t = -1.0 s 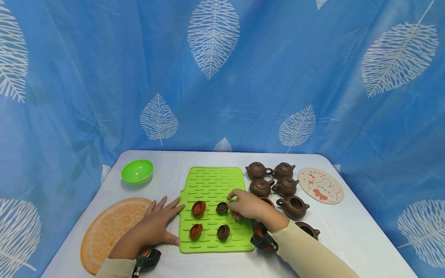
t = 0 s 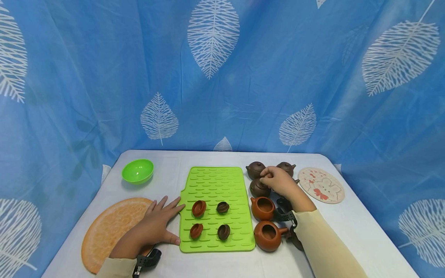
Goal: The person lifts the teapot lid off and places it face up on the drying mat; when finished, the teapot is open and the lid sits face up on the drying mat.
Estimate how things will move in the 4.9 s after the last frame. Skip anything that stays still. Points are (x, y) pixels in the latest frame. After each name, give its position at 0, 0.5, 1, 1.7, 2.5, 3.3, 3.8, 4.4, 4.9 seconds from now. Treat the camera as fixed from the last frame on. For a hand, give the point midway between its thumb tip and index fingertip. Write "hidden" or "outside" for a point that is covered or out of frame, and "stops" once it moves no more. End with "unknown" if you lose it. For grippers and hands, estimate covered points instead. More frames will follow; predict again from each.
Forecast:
dark brown teapot lid: (259, 184) (260, 184) (260, 183) (263, 175) (263, 173) (237, 171) (216, 177) (204, 182) (200, 189)
right hand: (263, 179) (264, 184) (265, 182) (267, 176) (264, 174) (238, 172) (217, 178) (206, 183) (204, 191)

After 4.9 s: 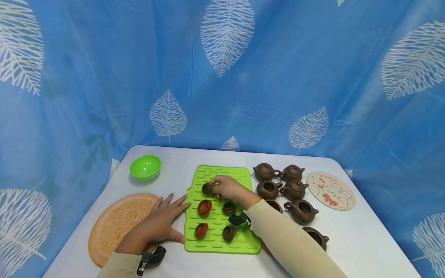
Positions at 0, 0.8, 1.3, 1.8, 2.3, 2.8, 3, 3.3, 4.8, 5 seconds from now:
right hand: (211, 190) (211, 195) (207, 193) (209, 190) (213, 185) (241, 169) (268, 171) (287, 176) (301, 181) (299, 179)

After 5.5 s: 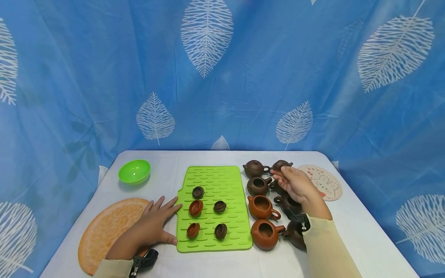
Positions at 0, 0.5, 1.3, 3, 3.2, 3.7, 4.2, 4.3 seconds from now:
dark brown teapot lid: (277, 172) (279, 165) (243, 165) (221, 189) stops
right hand: (281, 168) (278, 168) (244, 167) (226, 191) (226, 190) (232, 182) (252, 156) (255, 156)

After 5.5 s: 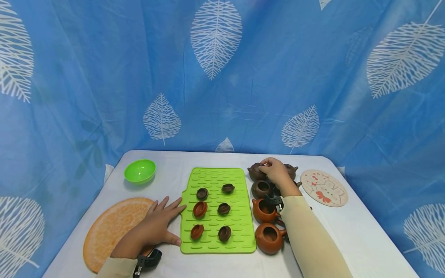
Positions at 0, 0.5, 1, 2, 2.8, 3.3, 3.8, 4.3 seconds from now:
dark brown teapot lid: (258, 167) (257, 164) (264, 158) (259, 154) (223, 159) (208, 164) (201, 174) (201, 176)
right hand: (262, 166) (263, 163) (267, 160) (260, 155) (224, 160) (209, 167) (203, 176) (205, 180)

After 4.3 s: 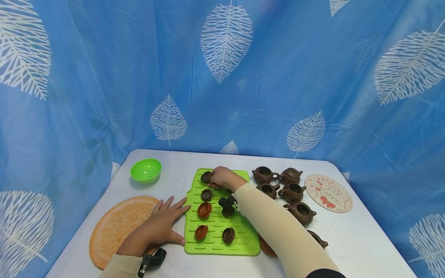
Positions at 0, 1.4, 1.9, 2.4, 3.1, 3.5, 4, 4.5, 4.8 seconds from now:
dark brown teapot lid: (291, 171) (291, 171) (291, 171) (292, 172) (296, 164) (301, 159) (301, 160) (299, 159) (297, 157)
right hand: (210, 182) (266, 161) (297, 162) (296, 169) (300, 164) (305, 160) (304, 162) (300, 160) (298, 157)

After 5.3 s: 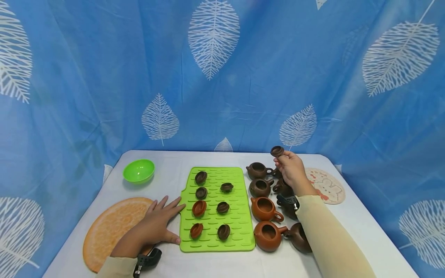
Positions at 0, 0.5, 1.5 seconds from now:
dark brown teapot lid: (277, 151) (248, 153) (223, 174)
right hand: (279, 153) (251, 155) (227, 176)

